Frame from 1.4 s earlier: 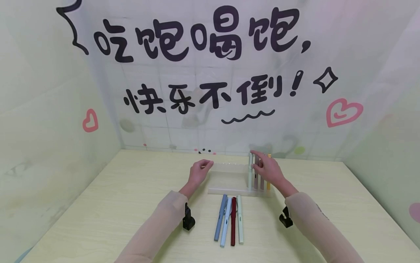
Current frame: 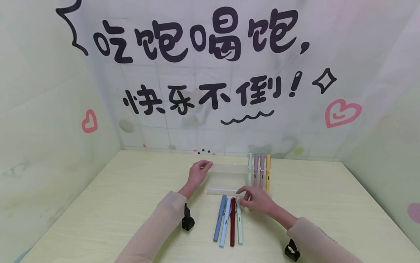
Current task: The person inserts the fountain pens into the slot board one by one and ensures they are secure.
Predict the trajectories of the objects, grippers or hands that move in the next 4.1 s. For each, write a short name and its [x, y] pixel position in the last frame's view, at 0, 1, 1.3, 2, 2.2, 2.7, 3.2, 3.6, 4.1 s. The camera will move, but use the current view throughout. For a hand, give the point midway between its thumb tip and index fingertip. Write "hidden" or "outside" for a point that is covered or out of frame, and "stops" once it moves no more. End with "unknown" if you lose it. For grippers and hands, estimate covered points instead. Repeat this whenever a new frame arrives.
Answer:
pale green fountain pen: [240, 220] [247, 225] [247, 221] [248, 199] [248, 194] [248, 181] [248, 170] [246, 172] [245, 171]
right hand: [232, 198] [232, 204] [233, 199] [239, 178] [240, 172] [243, 161] [246, 153] [244, 156] [240, 157]

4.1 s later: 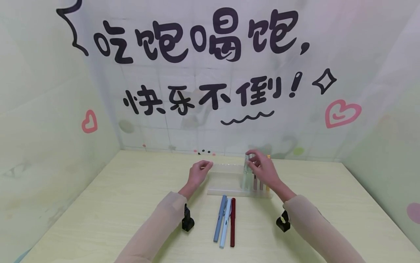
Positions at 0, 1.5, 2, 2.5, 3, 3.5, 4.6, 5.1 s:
dark red fountain pen: [233, 222] [233, 222] [233, 222] [233, 222] [233, 222] [232, 223] [244, 217] [243, 199]
right hand: [240, 158] [239, 159] [240, 161] [234, 182] [227, 198] [224, 205] [230, 196] [233, 178]

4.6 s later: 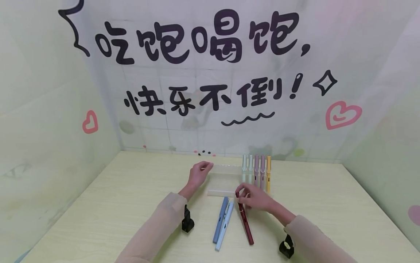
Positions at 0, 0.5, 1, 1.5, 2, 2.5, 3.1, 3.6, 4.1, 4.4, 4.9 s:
dark red fountain pen: [245, 218] [243, 199] [244, 184] [242, 171] [240, 172] [239, 173] [239, 172] [238, 172] [238, 171] [238, 168] [238, 168]
right hand: [231, 197] [234, 179] [236, 165] [238, 155] [237, 157] [234, 159] [233, 159] [233, 160] [233, 160] [234, 159] [231, 183]

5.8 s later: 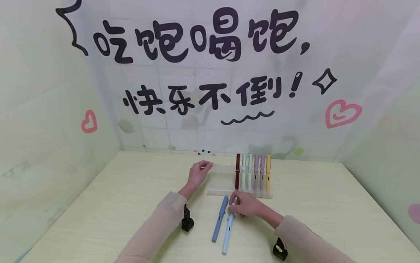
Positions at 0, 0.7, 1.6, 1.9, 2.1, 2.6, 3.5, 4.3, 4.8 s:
light blue fountain pen: [229, 229] [235, 224] [237, 196] [237, 188] [237, 184] [236, 173] [234, 172] stops
right hand: [223, 207] [226, 200] [230, 173] [230, 167] [230, 164] [232, 154] [229, 157] stops

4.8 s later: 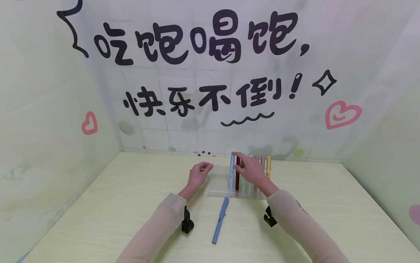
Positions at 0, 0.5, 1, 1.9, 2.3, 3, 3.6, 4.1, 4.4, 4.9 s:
slate blue fountain pen: [220, 220] [220, 220] [220, 220] [220, 220] [220, 220] [218, 218] [223, 206] [233, 201] [234, 195] [232, 178]
right hand: [227, 159] [227, 159] [225, 163] [221, 199] [222, 202] [227, 205] [232, 193] [231, 181] [229, 172] [227, 159]

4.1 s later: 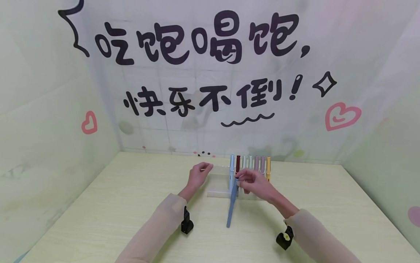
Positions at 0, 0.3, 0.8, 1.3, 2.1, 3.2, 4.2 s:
slate blue fountain pen: [233, 202] [234, 195] [232, 178] [230, 169] [226, 173] stops
right hand: [231, 181] [229, 173] [227, 159] [225, 152] [221, 158] stops

